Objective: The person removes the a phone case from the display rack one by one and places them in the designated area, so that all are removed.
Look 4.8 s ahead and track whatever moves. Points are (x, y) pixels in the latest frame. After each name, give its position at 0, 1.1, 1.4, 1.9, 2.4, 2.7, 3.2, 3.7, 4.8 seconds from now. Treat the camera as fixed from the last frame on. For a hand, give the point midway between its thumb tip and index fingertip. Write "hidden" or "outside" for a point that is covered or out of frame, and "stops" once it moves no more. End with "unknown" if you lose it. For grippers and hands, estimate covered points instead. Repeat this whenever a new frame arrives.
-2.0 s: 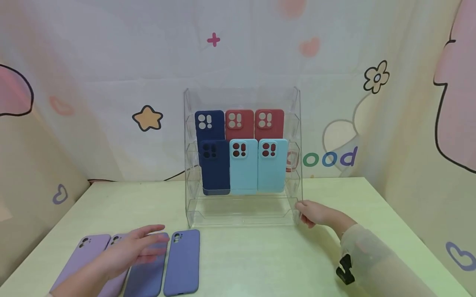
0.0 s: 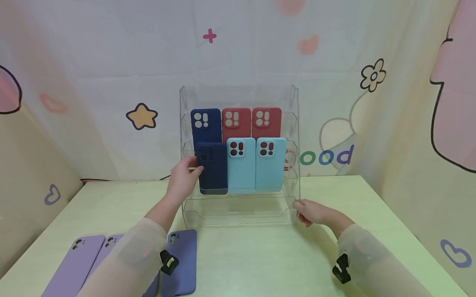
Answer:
navy blue phone case: (213, 168) (198, 154) (190, 152) (197, 183) (197, 205) (200, 218) (206, 239) (212, 253) (212, 259)
left hand: (206, 162) (190, 155) (186, 156) (189, 180) (188, 197) (189, 209) (199, 228) (204, 240) (203, 241)

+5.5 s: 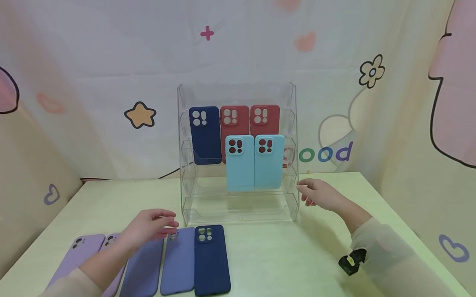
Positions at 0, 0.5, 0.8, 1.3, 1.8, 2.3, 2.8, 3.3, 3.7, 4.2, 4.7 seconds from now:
light blue phone case: (269, 162) (269, 162) (269, 162) (269, 162) (269, 162) (268, 159) (275, 143) (279, 158) (279, 166) (277, 180) (275, 197)
left hand: (182, 213) (188, 191) (193, 200) (193, 221) (194, 191) stops
right hand: (295, 184) (293, 160) (290, 159) (285, 157) (280, 160) (280, 156) (286, 145) (292, 158) (291, 166) (288, 178) (286, 192)

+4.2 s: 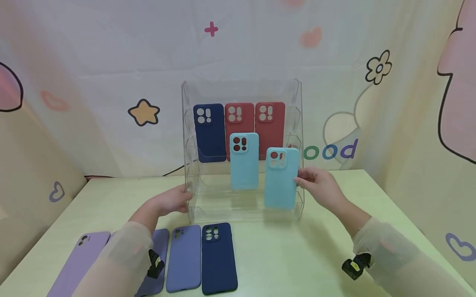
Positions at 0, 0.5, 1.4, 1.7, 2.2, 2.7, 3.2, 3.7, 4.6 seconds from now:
light blue phone case: (282, 178) (279, 196) (268, 220) (264, 229) (259, 245) (255, 253) (253, 255) stops
right hand: (293, 176) (291, 191) (279, 211) (275, 218) (270, 231) (265, 239) (263, 238) (261, 235) (266, 166)

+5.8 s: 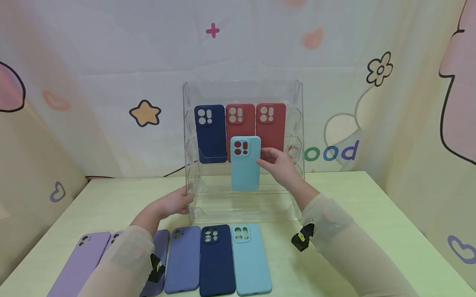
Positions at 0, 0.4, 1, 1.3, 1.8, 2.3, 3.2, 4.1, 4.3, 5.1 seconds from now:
light blue phone case: (245, 163) (246, 164) (251, 155) (255, 162) (265, 186) (271, 208) (281, 238) (284, 253) (284, 256) (284, 258)
right hand: (258, 156) (259, 162) (263, 157) (268, 164) (277, 185) (283, 202) (290, 227) (291, 238) (291, 240) (278, 181)

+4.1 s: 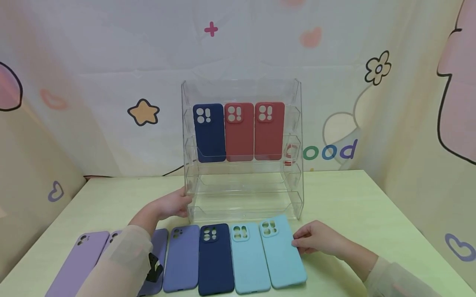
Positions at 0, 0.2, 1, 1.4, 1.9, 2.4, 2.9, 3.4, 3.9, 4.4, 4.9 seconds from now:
red phone case: (269, 131) (269, 131) (269, 131) (269, 131) (268, 131) (270, 134) (273, 125) (276, 131) (279, 154) (288, 177) (294, 197)
right hand: (290, 237) (290, 239) (277, 180) (285, 141) (281, 135) (277, 137) (282, 130) (285, 135) (289, 156) (297, 177) (304, 193)

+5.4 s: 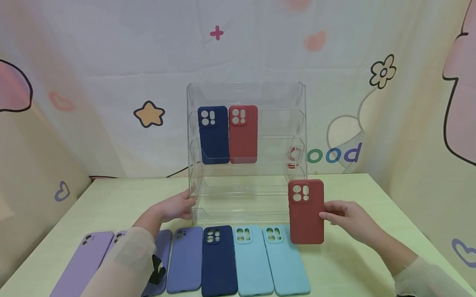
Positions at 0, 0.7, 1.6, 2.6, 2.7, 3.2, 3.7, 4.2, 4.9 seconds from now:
red phone case: (306, 212) (314, 227) (322, 248) (319, 259) stops
right hand: (316, 207) (322, 218) (327, 236) (325, 246) (321, 242) (284, 191) (268, 164) (264, 145) (258, 136)

